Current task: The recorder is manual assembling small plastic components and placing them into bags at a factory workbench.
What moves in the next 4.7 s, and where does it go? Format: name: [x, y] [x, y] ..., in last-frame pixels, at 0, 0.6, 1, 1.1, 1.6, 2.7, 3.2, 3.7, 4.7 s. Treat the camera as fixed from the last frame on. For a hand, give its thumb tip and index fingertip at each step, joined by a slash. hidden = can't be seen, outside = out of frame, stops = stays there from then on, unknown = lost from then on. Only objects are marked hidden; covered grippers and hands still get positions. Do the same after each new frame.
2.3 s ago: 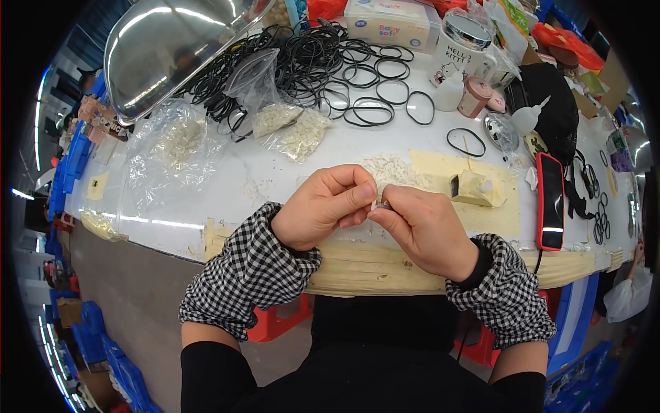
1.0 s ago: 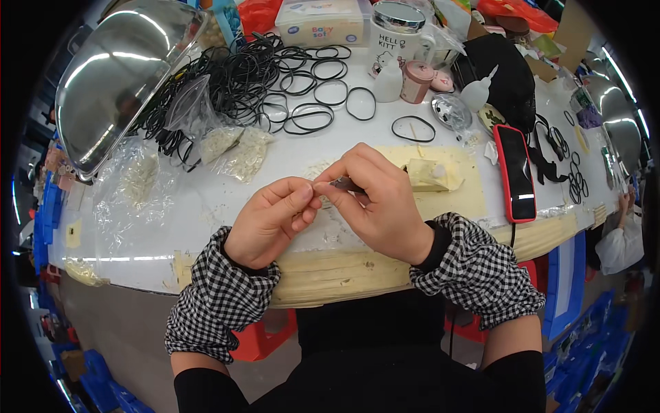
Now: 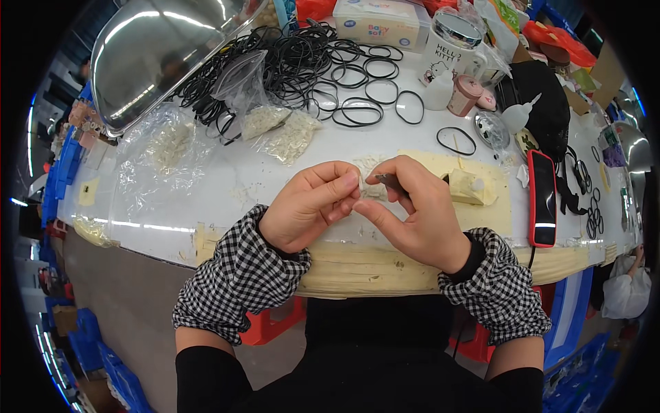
small metal craft knife: [392, 183] [391, 198] [390, 201] [391, 201] [396, 200] [398, 204] [388, 216] [387, 215] [394, 216]
small white plastic piece: [360, 184] [367, 195] [367, 197] [367, 197] [327, 184] hidden hidden hidden hidden
left hand: [350, 174]/[359, 185] [356, 185]/[365, 197] unknown
right hand: [369, 198]/[375, 182] [363, 211]/[384, 201] [364, 212]/[383, 203] [364, 213]/[384, 204] [369, 209]/[397, 206] [374, 212]/[395, 209] [361, 228]/[378, 215] [350, 232]/[371, 219] [356, 229]/[375, 218]

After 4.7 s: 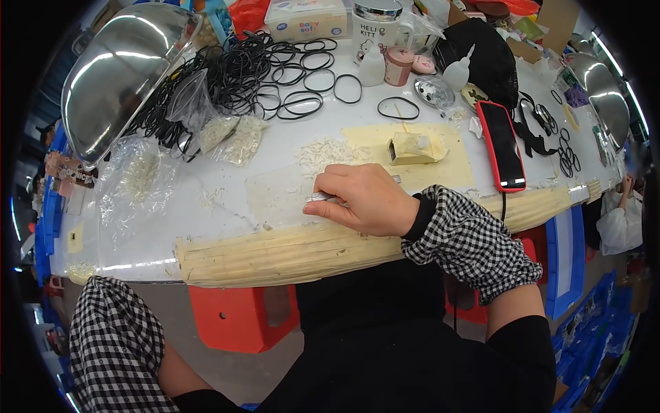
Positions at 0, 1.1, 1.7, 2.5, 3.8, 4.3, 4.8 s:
small metal craft knife: [345, 191] [362, 166] [363, 163] [350, 161] [350, 183] [350, 174] [371, 197]
left hand: outside [289, 188]/[284, 185] [318, 171]/[315, 158] [306, 162]/[319, 168] unknown
right hand: [311, 211]/[329, 198] [334, 162]/[344, 166] [335, 169]/[334, 160] [328, 181]/[337, 167] [324, 202]/[346, 185] [328, 191]/[345, 176] [360, 194]/[336, 168]

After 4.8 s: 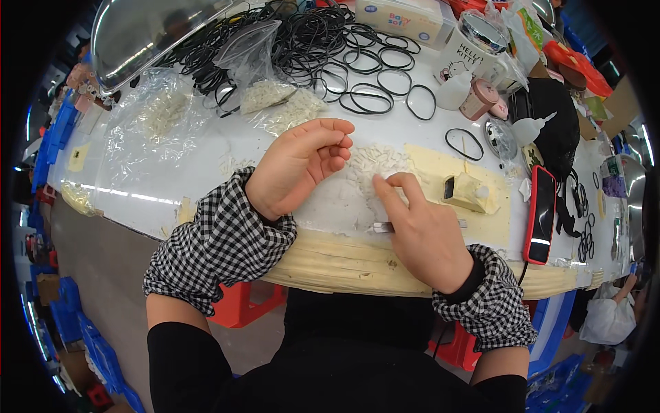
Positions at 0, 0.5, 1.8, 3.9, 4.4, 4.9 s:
small metal craft knife: [412, 226] [408, 213] [426, 216] [402, 206] stops
small white plastic piece: hidden hidden [382, 190] hidden [379, 204] [379, 203]
left hand: [337, 133]/[347, 130] [343, 140]/[356, 140] [374, 179]/[377, 189] unknown
right hand: [401, 218]/[388, 182] [396, 212]/[394, 200] [391, 200]/[398, 192] [371, 214]/[398, 205] stops

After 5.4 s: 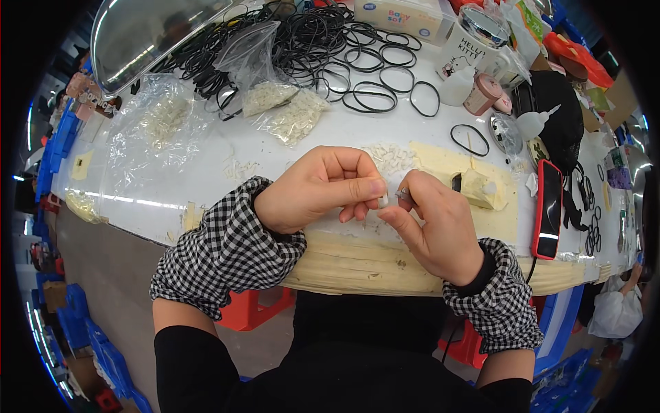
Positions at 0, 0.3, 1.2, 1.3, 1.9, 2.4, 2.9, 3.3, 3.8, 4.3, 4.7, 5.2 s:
small metal craft knife: [409, 200] [413, 195] [407, 202] [408, 201] [421, 199] [416, 199] [421, 199] [450, 179] [514, 193] [522, 197] [516, 198] [452, 176]
left hand: [379, 184]/[375, 196] [379, 179]/[372, 191] [381, 185]/[383, 193] [377, 181]/[379, 190] [241, 152]/[242, 147] outside/[161, 412] unknown
right hand: [377, 214]/[407, 203] [380, 208]/[410, 201] [379, 213]/[405, 204] [379, 214]/[406, 204] [392, 199]/[418, 205] [386, 203]/[410, 205] [392, 201]/[415, 204] [448, 178]/[430, 188] [569, 198]/[512, 175] [569, 199]/[511, 173] [563, 198]/[504, 177] [430, 182]/[426, 184]

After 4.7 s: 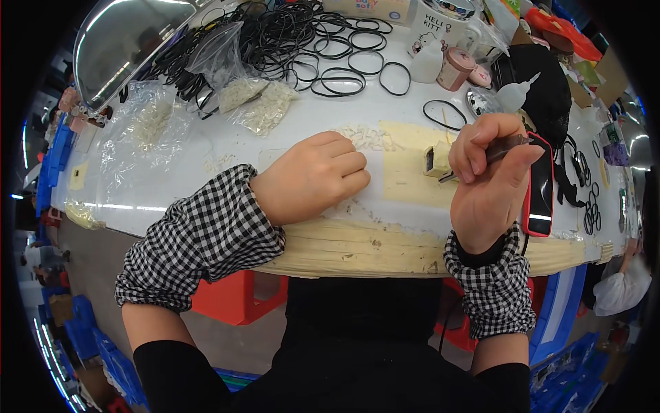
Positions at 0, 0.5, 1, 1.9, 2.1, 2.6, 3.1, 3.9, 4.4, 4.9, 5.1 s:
small metal craft knife: [487, 159] [417, 145] [405, 168] [408, 169] [399, 174] [385, 164] [383, 166] [383, 173] [384, 174] [427, 160] [444, 192]
small white plastic piece: hidden hidden hidden [364, 163] [362, 161] [355, 160] [356, 163] [354, 169] [354, 170] [345, 152] [345, 153]
left hand: [344, 188]/[359, 175] [356, 150]/[364, 145] [339, 142]/[349, 137] [349, 157]/[357, 160] [350, 152]/[357, 157] [347, 149]/[355, 157] [346, 153]/[354, 162] [347, 159]/[347, 168] [346, 160]/[346, 169] [337, 142]/[339, 154] [336, 143]/[338, 152]
right hand: [540, 152]/[473, 140] [392, 153]/[392, 157] [375, 171]/[374, 153] [374, 170]/[381, 165] [366, 173]/[373, 166] [350, 177]/[384, 166] [352, 176]/[384, 168] [351, 183]/[380, 176] [350, 184]/[382, 177] [387, 166]/[412, 158] [423, 186]/[428, 181]

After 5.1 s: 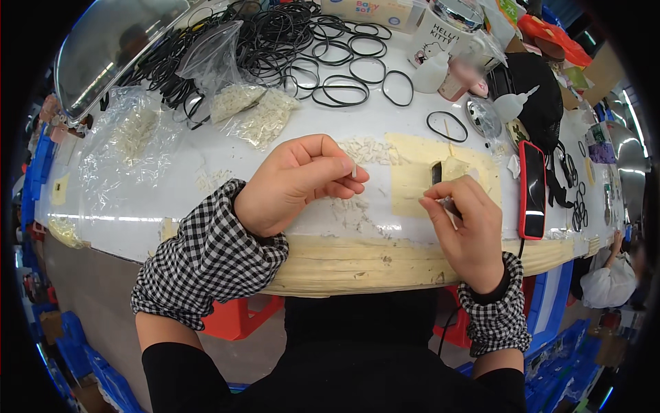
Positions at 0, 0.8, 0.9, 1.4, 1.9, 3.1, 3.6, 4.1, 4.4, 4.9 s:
small metal craft knife: [451, 208] [398, 193] [400, 194] [445, 219] [407, 193] [392, 194] [392, 196] [390, 199] [418, 183] [418, 206]
small white plastic piece: [355, 170] [369, 189] [368, 190] hidden hidden hidden hidden hidden hidden hidden
small white plastic piece: hidden hidden hidden hidden [373, 184] [366, 195] [366, 196] [366, 199] [362, 174] hidden
left hand: [346, 160]/[348, 170] [357, 180]/[365, 190] [359, 179]/[367, 187] [346, 158]/[358, 159] [362, 182]/[365, 176] [357, 180]/[368, 189] [357, 183]/[365, 192] [358, 185]/[367, 192] [355, 159]/[359, 170] [341, 148]/[352, 153]
right hand: [431, 202]/[436, 197] [365, 208]/[394, 192] [370, 204]/[396, 193] [426, 212]/[425, 208] [386, 195]/[388, 181] [362, 204]/[389, 196] [363, 206]/[389, 199] [362, 209]/[386, 201] [386, 185]/[404, 181] [397, 199]/[399, 195]

